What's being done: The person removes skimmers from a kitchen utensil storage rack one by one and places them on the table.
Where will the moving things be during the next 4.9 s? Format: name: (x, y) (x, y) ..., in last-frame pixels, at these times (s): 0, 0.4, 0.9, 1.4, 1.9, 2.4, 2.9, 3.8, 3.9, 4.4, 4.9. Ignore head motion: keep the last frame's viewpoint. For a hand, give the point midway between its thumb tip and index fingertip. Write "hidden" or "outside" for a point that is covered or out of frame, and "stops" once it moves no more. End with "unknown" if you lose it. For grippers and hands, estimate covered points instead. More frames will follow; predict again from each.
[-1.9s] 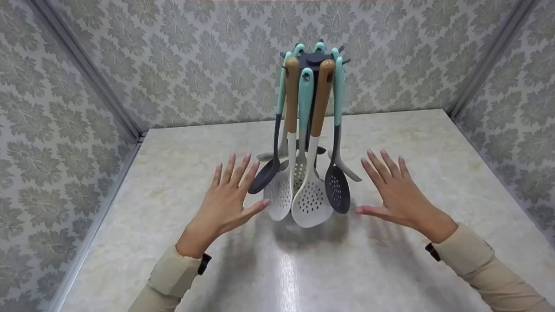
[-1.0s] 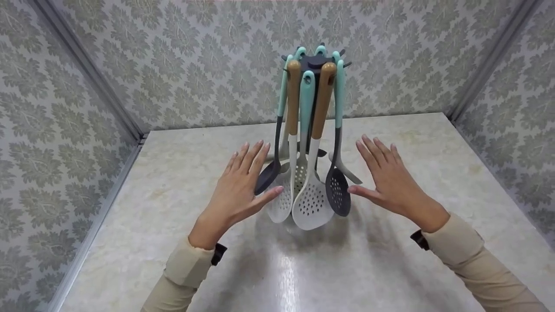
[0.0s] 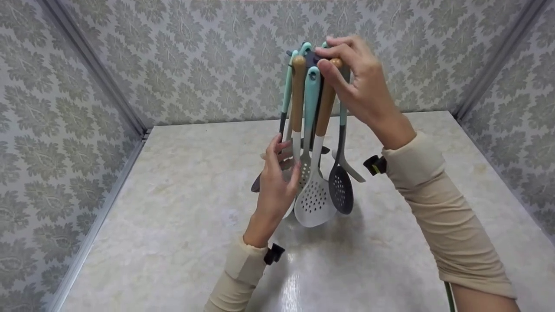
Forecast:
white skimmer with wooden handle: (297, 145) (301, 143) (303, 144) (289, 156) (253, 172) (255, 184) (262, 196) stops
dark skimmer with teal handle: (282, 125) (282, 125) (282, 125) (282, 125) (282, 125) (282, 125) (282, 125) (282, 125) (282, 125) (295, 119) (292, 119)
left hand: (286, 148) (297, 158) (300, 160) (288, 170) (255, 181) (252, 186) (254, 193) (282, 133) (285, 131) stops
right hand: (314, 59) (327, 59) stops

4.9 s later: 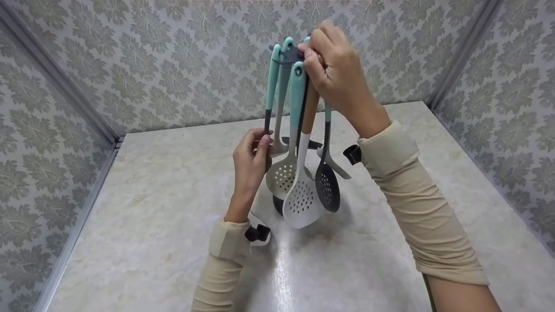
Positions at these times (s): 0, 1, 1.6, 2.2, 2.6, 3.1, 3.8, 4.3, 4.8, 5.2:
dark skimmer with teal handle: (267, 121) (245, 117) (206, 156) (201, 178) (201, 184) (208, 190) (210, 197) stops
left hand: (265, 133) (244, 131) (206, 157) (199, 180) (200, 182) (209, 193) (222, 170) (280, 149) (286, 148) (280, 153)

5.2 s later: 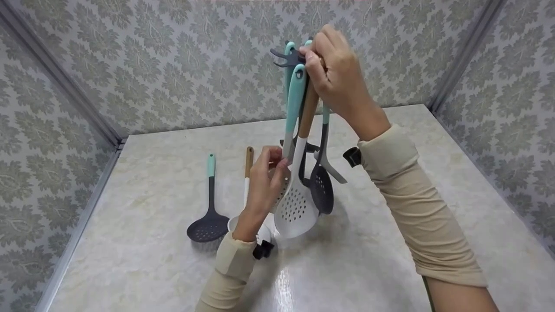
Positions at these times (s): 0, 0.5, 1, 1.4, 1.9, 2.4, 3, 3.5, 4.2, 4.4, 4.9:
pale gray skimmer with teal handle: (288, 139) (281, 142) (263, 153) (267, 154) (211, 157) (163, 176) (178, 195) (176, 199) stops
left hand: (281, 155) (272, 157) (256, 164) (259, 170) (207, 170) (161, 179) (179, 195) (175, 203) (265, 176) (294, 172) (294, 168)

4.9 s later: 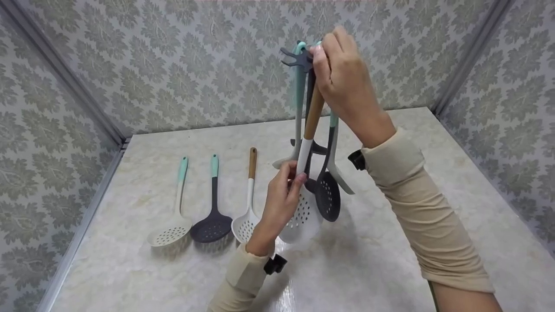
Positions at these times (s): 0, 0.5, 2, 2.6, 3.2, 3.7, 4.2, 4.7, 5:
white skimmer with wooden handle: (304, 151) (304, 151) (117, 175) (112, 197) (137, 206) (141, 200) stops
left hand: (299, 169) (298, 171) (122, 182) (109, 202) (142, 210) (168, 165) (265, 84) (309, 53) (309, 61)
right hand: (315, 57) (315, 50) (316, 57) (316, 57) (316, 58) (316, 58) (313, 56) (320, 54) (336, 80)

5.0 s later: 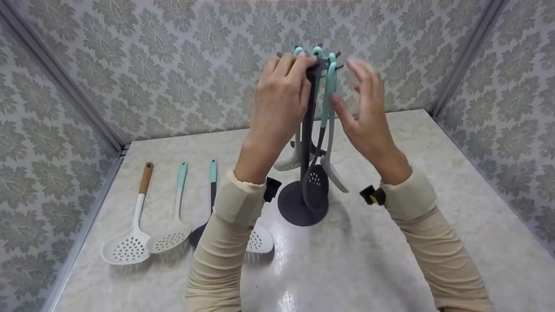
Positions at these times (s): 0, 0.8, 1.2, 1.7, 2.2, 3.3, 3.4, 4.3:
dark skimmer with teal handle: (321, 139) (324, 143) (342, 143) (367, 160) (363, 181) (350, 183) stops
right hand: (331, 84) (314, 158) (329, 162) (358, 169) (357, 177) (338, 167) (332, 159) (322, 154)

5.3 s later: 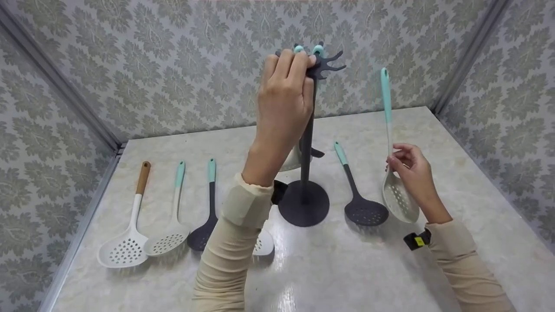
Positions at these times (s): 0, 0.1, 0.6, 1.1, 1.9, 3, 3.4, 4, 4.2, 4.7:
pale gray skimmer with teal handle: (390, 146) (397, 151) (399, 171) (390, 181) (379, 157) stops
dark skimmer with teal handle: (317, 153) (317, 153) (317, 153) (317, 153) (317, 153) (325, 132) (327, 134) (333, 133) (345, 128) (403, 133)
dark gray utensil rack: (307, 144) (307, 144) (306, 144) (306, 145) (306, 145) (299, 149) (297, 149) (297, 149) (298, 150) (303, 151)
left hand: (303, 67) (303, 68) (302, 68) (302, 67) (304, 66) (282, 66) (271, 64) (280, 71) (281, 72) (295, 74)
right hand: (385, 151) (391, 155) (393, 176) (387, 185) (346, 160) (318, 141) (320, 143) (326, 142) (337, 138) (396, 135)

